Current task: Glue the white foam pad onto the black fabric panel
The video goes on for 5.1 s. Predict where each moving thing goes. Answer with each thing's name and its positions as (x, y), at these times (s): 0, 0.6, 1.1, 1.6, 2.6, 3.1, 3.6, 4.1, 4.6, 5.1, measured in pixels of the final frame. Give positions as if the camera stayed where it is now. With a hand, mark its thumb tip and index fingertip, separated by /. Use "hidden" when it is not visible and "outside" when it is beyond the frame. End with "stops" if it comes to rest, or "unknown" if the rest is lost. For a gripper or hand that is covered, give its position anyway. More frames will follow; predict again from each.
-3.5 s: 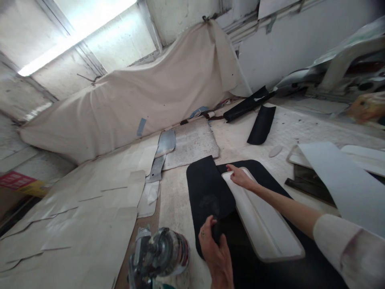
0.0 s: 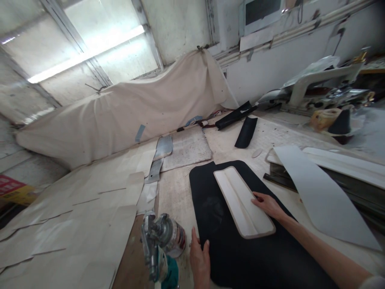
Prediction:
black fabric panel: (247, 229) (244, 222) (245, 226) (245, 226) (245, 226) (244, 221) (244, 216) (245, 222) stops
left hand: (202, 240)/(193, 229) (200, 210)/(195, 203) (203, 211)/(196, 200) (223, 214)/(216, 200) (223, 215)/(217, 201) (200, 179)/(190, 176) (197, 171)/(194, 171) (221, 187)/(218, 177) (212, 188)/(214, 180) (229, 191)/(227, 182)
right hand: (253, 199)/(252, 194) (252, 198)/(251, 194) (251, 198)/(252, 193) (231, 198)/(233, 187) (232, 199)/(231, 200) (237, 194)/(234, 196) unknown

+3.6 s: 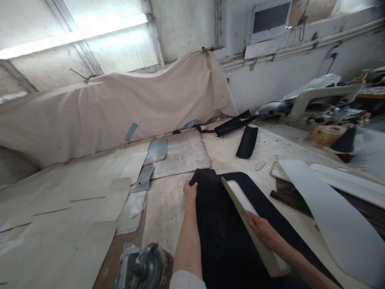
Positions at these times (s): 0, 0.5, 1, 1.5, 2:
white foam pad: (254, 224) (254, 223) (246, 226) (253, 228) (254, 225)
black fabric panel: (250, 242) (252, 252) stops
left hand: (196, 182)/(192, 183) (225, 206)/(222, 193) (214, 207)/(217, 196) (237, 213)/(233, 200) (246, 246)/(241, 228)

